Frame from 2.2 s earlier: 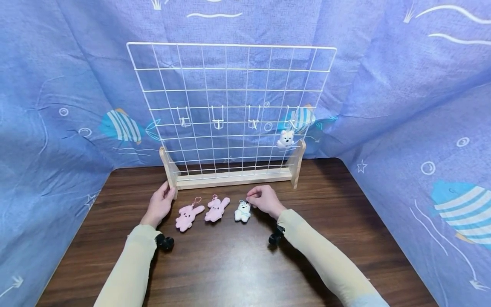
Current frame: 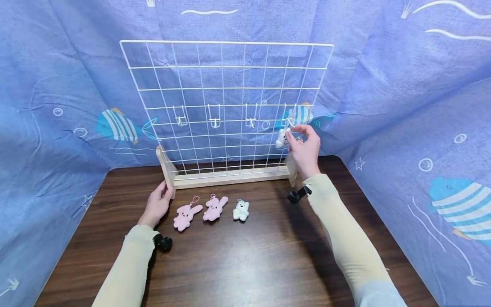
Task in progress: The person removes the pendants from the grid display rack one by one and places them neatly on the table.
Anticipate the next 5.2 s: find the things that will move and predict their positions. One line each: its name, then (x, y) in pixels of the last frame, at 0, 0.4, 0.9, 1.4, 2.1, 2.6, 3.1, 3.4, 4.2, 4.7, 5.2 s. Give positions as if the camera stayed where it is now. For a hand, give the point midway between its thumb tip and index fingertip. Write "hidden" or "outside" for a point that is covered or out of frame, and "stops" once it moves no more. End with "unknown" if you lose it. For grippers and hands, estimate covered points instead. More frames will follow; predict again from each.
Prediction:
white bear plush pendant: (282, 137) (279, 137) (279, 137) (278, 137) (281, 138) (282, 137) (284, 139) (286, 141) (291, 145) (285, 171) (272, 196)
right hand: (290, 129) (289, 129) (288, 126) (287, 126) (288, 126) (291, 125) (294, 127) (296, 130) (302, 135) (292, 160) (276, 187)

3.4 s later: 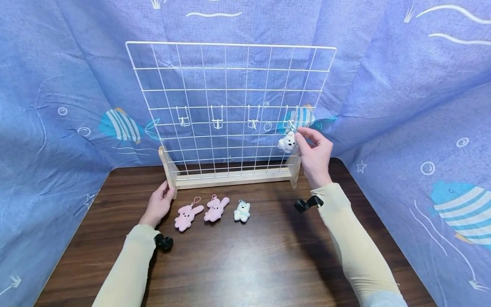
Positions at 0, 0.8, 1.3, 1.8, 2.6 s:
white bear plush pendant: (288, 142) (293, 147) (286, 172) (273, 197) (269, 212)
right hand: (298, 131) (304, 136) (293, 162) (277, 188) (269, 203)

